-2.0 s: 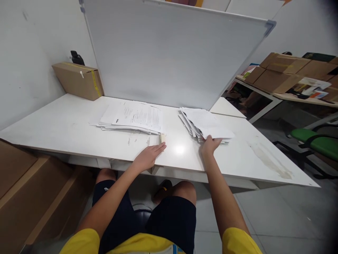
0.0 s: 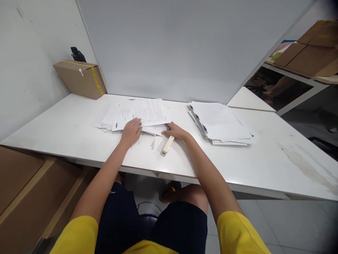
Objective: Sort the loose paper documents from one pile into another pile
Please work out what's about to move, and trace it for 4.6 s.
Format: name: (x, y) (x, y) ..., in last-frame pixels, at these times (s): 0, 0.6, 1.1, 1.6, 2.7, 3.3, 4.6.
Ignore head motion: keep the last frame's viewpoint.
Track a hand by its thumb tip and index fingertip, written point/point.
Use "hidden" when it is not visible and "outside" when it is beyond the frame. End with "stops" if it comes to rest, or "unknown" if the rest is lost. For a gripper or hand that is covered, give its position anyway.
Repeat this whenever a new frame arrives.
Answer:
printed text sheets with small black label: (143, 114) (142, 116) (140, 118) hidden (188, 205) (175, 150) (186, 205)
left hand: (140, 127)/(142, 124) (142, 131)/(144, 121) (121, 120)/(123, 115) unknown
right hand: (162, 133)/(160, 122) (164, 124)/(162, 123) (167, 129)/(169, 129) (172, 141)/(166, 138) (217, 210)/(214, 202) (208, 155)/(208, 147) (226, 220)/(221, 205)

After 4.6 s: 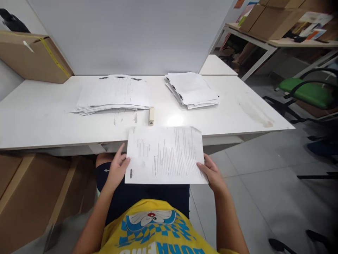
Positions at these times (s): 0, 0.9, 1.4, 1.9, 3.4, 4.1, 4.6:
printed text sheets with small black label: (166, 155) (181, 147) (183, 142) (241, 104) (189, 88) stops
faintly printed sheets with black smudges: (115, 92) (115, 92) (115, 92) (115, 92) (117, 100) (120, 141) (127, 153)
left hand: (129, 154)/(125, 142) (143, 125)/(153, 116) (144, 129)/(154, 120) (145, 131)/(155, 119) (104, 117)/(106, 120) (90, 175)/(96, 170) (91, 162)/(97, 158)
right hand: (197, 159)/(194, 152) (211, 154)/(210, 148) (213, 148)/(212, 143) (247, 132)/(252, 131) (195, 106)/(206, 98) (152, 133)/(142, 135) (155, 153)/(156, 142)

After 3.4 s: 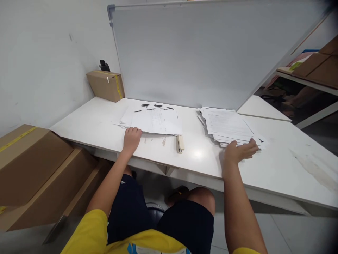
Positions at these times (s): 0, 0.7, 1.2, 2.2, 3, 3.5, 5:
faintly printed sheets with black smudges: (154, 121) (150, 157) (150, 170) (142, 127) (203, 186) (216, 186) (222, 177)
left hand: (141, 131)/(140, 134) (117, 178)/(124, 176) (120, 166)/(124, 165) (112, 132)/(109, 129) (168, 178)/(165, 180) (178, 179)/(175, 184) (172, 151)/(184, 145)
right hand: (233, 144)/(249, 139) (182, 159)/(170, 157) (179, 181)/(180, 169) (163, 148)/(163, 143) (245, 215)/(243, 211) (263, 214)/(262, 211) (259, 196)/(258, 195)

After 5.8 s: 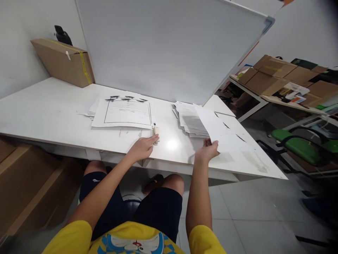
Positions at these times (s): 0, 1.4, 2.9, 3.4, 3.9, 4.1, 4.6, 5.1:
faintly printed sheets with black smudges: (223, 131) (195, 120) stops
black-bordered sheets with smudged edge: (124, 113) (117, 112) (116, 112) (108, 145) (116, 162) (118, 157) (116, 128) (120, 126)
left hand: (151, 147)/(159, 138) (116, 127)/(117, 118) (90, 116)/(93, 111) unknown
right hand: (219, 140)/(216, 139) (168, 141)/(166, 140) (167, 140)/(166, 139) (131, 170)/(126, 167) (149, 157)/(140, 156) (141, 161)/(141, 153) (148, 137)/(147, 136) (144, 136)/(143, 136)

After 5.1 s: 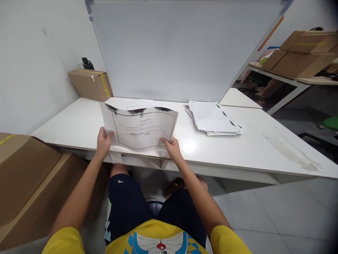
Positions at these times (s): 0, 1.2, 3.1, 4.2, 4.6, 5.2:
black-bordered sheets with smudged edge: (140, 128) (209, 165) hidden (220, 121) (217, 119) (217, 119)
black-bordered sheets with smudged edge: (143, 113) (143, 113) (143, 113) (144, 120) (133, 108) (141, 107)
left hand: (113, 128)/(110, 128) (165, 144)/(176, 135) (167, 146)/(176, 139) (140, 129)/(144, 124) (117, 121)/(118, 118) (130, 122)/(131, 115)
right hand: (162, 136)/(160, 136) (233, 174)/(232, 173) unknown

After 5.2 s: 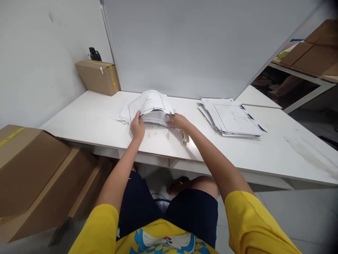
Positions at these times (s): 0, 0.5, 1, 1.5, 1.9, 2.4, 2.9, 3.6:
black-bordered sheets with smudged edge: (152, 103) (149, 118) (155, 165) (151, 118) (145, 120) (190, 177) (214, 171) (222, 171)
cream stapler: (186, 138) (186, 138) (186, 138) (186, 138) (186, 138) (186, 138) (186, 138) (188, 131)
left hand: (140, 118)/(141, 111) (143, 129)/(149, 120) (140, 186)/(153, 182) (118, 131)/(103, 116) (117, 119)/(115, 121) (152, 178)/(146, 163) (173, 172)/(173, 161) (179, 146)/(193, 136)
right hand: (168, 121)/(168, 118) (169, 130)/(164, 127) (186, 172)/(178, 171) (184, 132)/(180, 138) (169, 135)/(167, 137) (221, 191)/(218, 188) (253, 193)/(253, 189) (262, 185)/(261, 179)

